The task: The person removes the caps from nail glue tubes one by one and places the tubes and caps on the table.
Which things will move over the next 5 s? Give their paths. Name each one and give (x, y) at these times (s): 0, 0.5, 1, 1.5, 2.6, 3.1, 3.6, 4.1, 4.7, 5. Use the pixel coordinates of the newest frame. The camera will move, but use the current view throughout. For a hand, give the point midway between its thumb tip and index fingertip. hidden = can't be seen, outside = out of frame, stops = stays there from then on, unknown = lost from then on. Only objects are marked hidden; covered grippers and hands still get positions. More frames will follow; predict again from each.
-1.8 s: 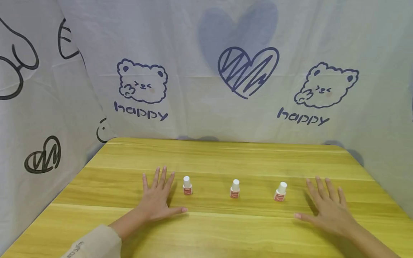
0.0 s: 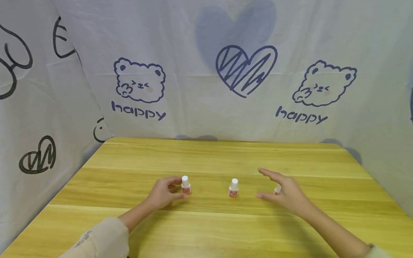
right hand: (254, 179) (240, 177) (226, 178) (214, 178) (194, 177) (189, 175) (184, 176) stops

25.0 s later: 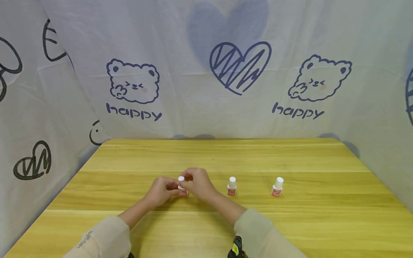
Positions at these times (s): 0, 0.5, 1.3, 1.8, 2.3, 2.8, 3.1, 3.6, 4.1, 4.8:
white nail glue cap: (181, 180) (181, 179) (182, 176) (183, 176) (185, 176) (187, 176) (188, 176) (189, 177) stops
right hand: (179, 178) (179, 177) (180, 174) (180, 174) (182, 174) (184, 174) (185, 175) (188, 175) stops

